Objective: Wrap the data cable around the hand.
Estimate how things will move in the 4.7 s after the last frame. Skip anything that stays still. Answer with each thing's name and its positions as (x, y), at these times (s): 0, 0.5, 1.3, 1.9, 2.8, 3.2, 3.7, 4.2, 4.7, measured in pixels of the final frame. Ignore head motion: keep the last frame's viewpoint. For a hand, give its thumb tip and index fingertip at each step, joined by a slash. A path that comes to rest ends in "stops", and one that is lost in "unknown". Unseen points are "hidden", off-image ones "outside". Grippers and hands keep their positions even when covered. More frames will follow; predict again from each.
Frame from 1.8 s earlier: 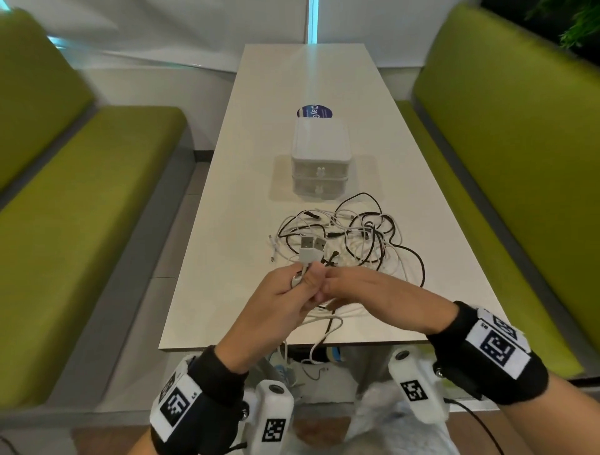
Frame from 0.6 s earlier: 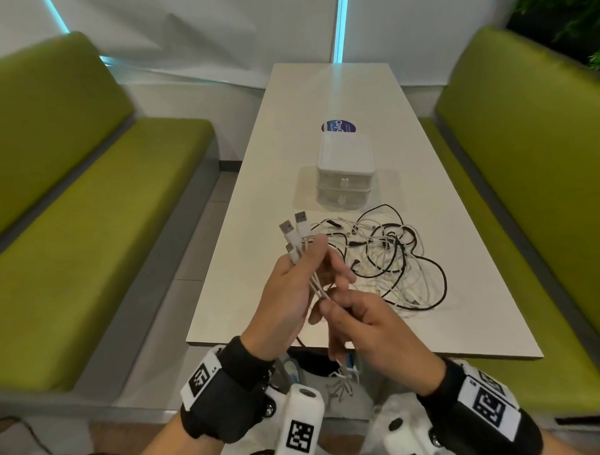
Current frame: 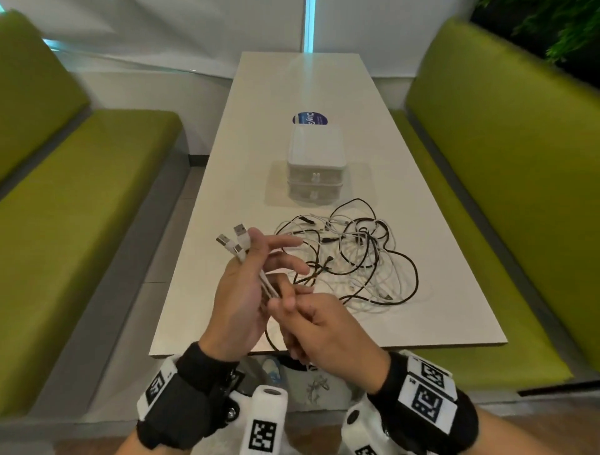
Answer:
bunch of white USB cables: (240, 248) (237, 238) (271, 231) (267, 236) (312, 274) (268, 228) (315, 268) (318, 258) (290, 237)
black data cable: (367, 253) (303, 283) (306, 287) (302, 301) (334, 290) (340, 239) (337, 284) (333, 288) (316, 259)
left hand: (255, 229)/(303, 252) (252, 220)/(276, 263) (291, 213)/(317, 245) (287, 214)/(321, 236) (336, 269)/(312, 310) (281, 219)/(280, 244) (316, 264)/(319, 271) (323, 251)/(334, 230) (305, 229)/(283, 268)
right hand: (272, 300)/(292, 344) (315, 253)/(321, 269) (299, 245)/(293, 250) (286, 259)/(288, 271) (323, 292)/(327, 312) (333, 270)/(355, 304) (316, 282)/(341, 302) (332, 267)/(349, 289) (338, 264)/(354, 282)

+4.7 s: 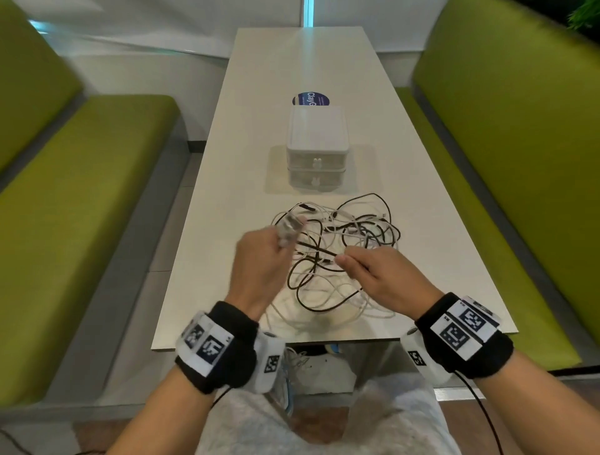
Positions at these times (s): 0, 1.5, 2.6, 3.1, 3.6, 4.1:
bunch of white USB cables: (289, 229) (334, 256) (294, 233) (325, 245) (305, 229) (196, 175)
black data cable: (317, 251) (348, 249) (340, 188) (335, 204) (329, 192) (247, 175)
left hand: (305, 220)/(282, 262) (341, 254)/(353, 211) (284, 235)/(297, 178) (361, 250)/(340, 230) (339, 222)/(336, 229) (244, 136)/(224, 158)
right hand: (340, 256)/(357, 274) (338, 248)/(341, 248) (345, 232)/(363, 253) (342, 241)/(342, 252) (332, 231)/(329, 249) (348, 241)/(359, 266)

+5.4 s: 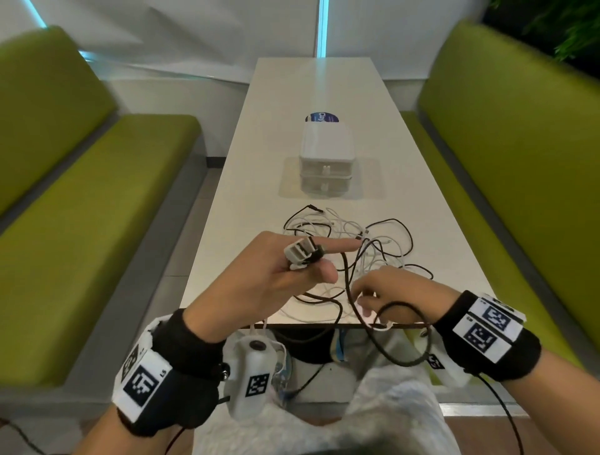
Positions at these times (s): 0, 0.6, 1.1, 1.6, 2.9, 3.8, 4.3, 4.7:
bunch of white USB cables: (300, 252) (291, 225) (283, 209) (288, 209) (307, 207) (261, 197) (305, 220) (276, 217)
black data cable: (352, 300) (311, 320) (299, 280) (296, 272) (302, 293) (292, 286) (304, 296) (304, 292)
black data cable: hidden hidden hidden hidden (331, 221) (299, 221) (323, 227) (308, 224)
left hand: (342, 269)/(361, 244) (320, 215)/(322, 252) (298, 200)/(314, 218) (306, 194)/(317, 222) (325, 197)/(330, 223) (276, 191)/(281, 220) (321, 216)/(314, 249) (296, 211)/(297, 240)
right hand: (357, 299)/(351, 308) (345, 276)/(339, 280) (339, 223)/(335, 228) (325, 247)/(327, 250) (332, 211)/(319, 191) (325, 219)/(343, 233) (319, 230)/(325, 241) (317, 225)/(335, 240)

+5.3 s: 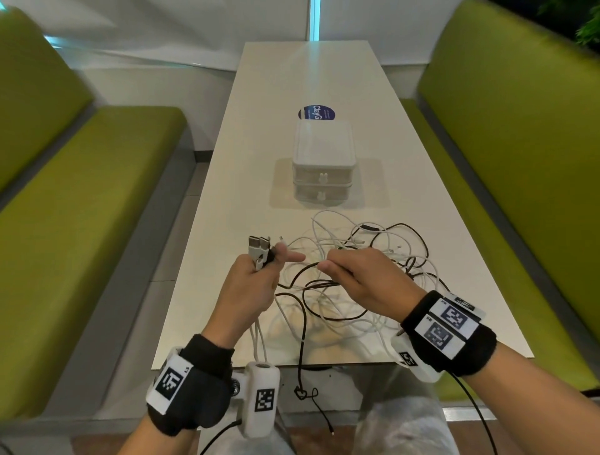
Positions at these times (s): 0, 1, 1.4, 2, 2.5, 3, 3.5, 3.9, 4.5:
bunch of white USB cables: (259, 251) (226, 244) (300, 263) (305, 271) (302, 267) (240, 241) (306, 241) (242, 188) (319, 247)
black data cable: (302, 347) (292, 348) (299, 357) (302, 358) (300, 357) (289, 345) (299, 351) (283, 336) (295, 360)
black data cable: (305, 269) (281, 236) (320, 301) (318, 284) (316, 283) (288, 224) (318, 241) (291, 207) (280, 217)
left hand: (284, 241)/(305, 254) (232, 242)/(247, 241) (287, 274)/(314, 237) (310, 266)/(331, 245) (305, 267)/(309, 281) (236, 243)/(250, 231) (302, 242)/(307, 246) (234, 192)/(254, 190) (300, 255)/(328, 219)
right hand: (321, 264)/(342, 279) (323, 252)/(338, 267) (304, 275)/(308, 279) (317, 266)/(320, 278) (307, 266)/(319, 284) (322, 234)/(340, 247) (314, 241)/(327, 252) (324, 233)/(335, 245) (324, 247)/(324, 249)

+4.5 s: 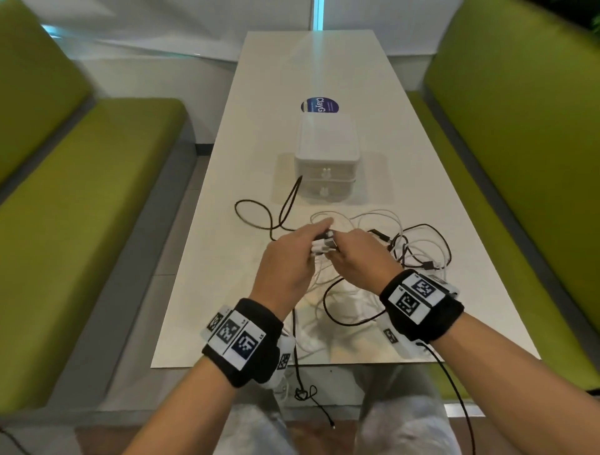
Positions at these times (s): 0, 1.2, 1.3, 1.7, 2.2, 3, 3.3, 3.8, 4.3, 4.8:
bunch of white USB cables: (322, 245) (295, 217) (268, 198) (233, 198) (247, 212) (252, 267) (245, 262) (230, 259) (231, 248) (256, 241)
black data cable: (296, 361) (294, 355) (290, 348) (286, 344) (291, 352) (268, 405) (264, 397) (252, 385) (258, 376) (280, 394)
black data cable: (281, 214) (320, 227) (310, 216) (289, 205) (314, 205) (293, 356) (297, 349) (281, 363) (261, 357) (280, 323)
left hand: (302, 253)/(331, 216) (280, 220)/(297, 214) (257, 204)/(274, 203) (226, 210)/(246, 204) (254, 208)/(276, 218) (304, 266)/(320, 286) (292, 245)/(290, 280) (257, 239)/(237, 294) (260, 224)/(243, 279) (287, 219)/(266, 272)
right hand: (326, 245)/(326, 246) (333, 243)/(347, 252) (334, 238)/(348, 249) (334, 242)/(346, 253) (325, 263)/(338, 284) (313, 289)/(303, 268) (281, 275)/(285, 208) (262, 355)/(236, 310) (294, 336)/(279, 319) (318, 324)/(312, 313)

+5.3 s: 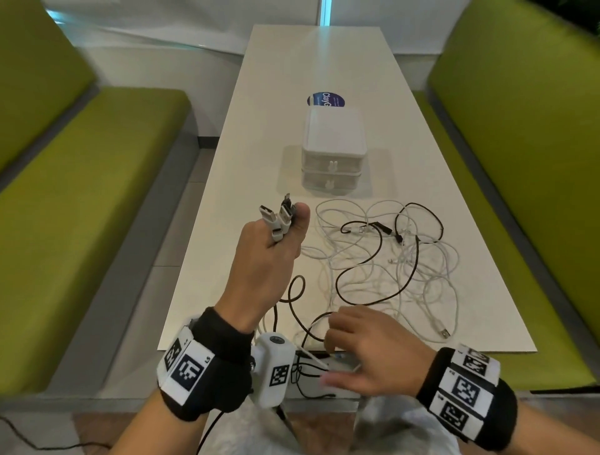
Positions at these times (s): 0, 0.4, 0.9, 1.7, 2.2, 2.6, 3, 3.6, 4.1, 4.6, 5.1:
bunch of white USB cables: (278, 221) (277, 221) (317, 247) (300, 226) (263, 218) (287, 222) (280, 218) (291, 224) (324, 232) (366, 244) (291, 218)
black data cable: (298, 371) (294, 374) (305, 375) (308, 373) (305, 374) (308, 377) (288, 320) (297, 331) (327, 385) (321, 374) (316, 366)
black data cable: (295, 296) (316, 274) (350, 298) (318, 284) (319, 283) (316, 322) (303, 326) (314, 334) (318, 337) (332, 341) (290, 331)
white data cable: (317, 361) (339, 283) (352, 231) (323, 270) (405, 286) (360, 233) (338, 254) (336, 259) (407, 224) (390, 276) (341, 242)
left hand: (305, 201)/(284, 252) (303, 207)/(288, 251) (346, 237)/(359, 260) (319, 217)/(305, 252) (280, 204)/(287, 240) (306, 206)/(320, 244) (298, 198)/(329, 225) (317, 204)/(322, 245) (352, 219)/(334, 259) (401, 249)/(380, 258) (290, 227)/(286, 238)
right hand: (318, 379)/(339, 357) (357, 266)/(345, 280) (374, 204)/(362, 228) (327, 292)/(346, 302) (387, 233)/(419, 261) (389, 202)/(385, 230) (361, 227)/(358, 252) (343, 287)/(343, 274) (392, 214)/(409, 231) (367, 256)/(373, 244) (368, 263)/(373, 270)

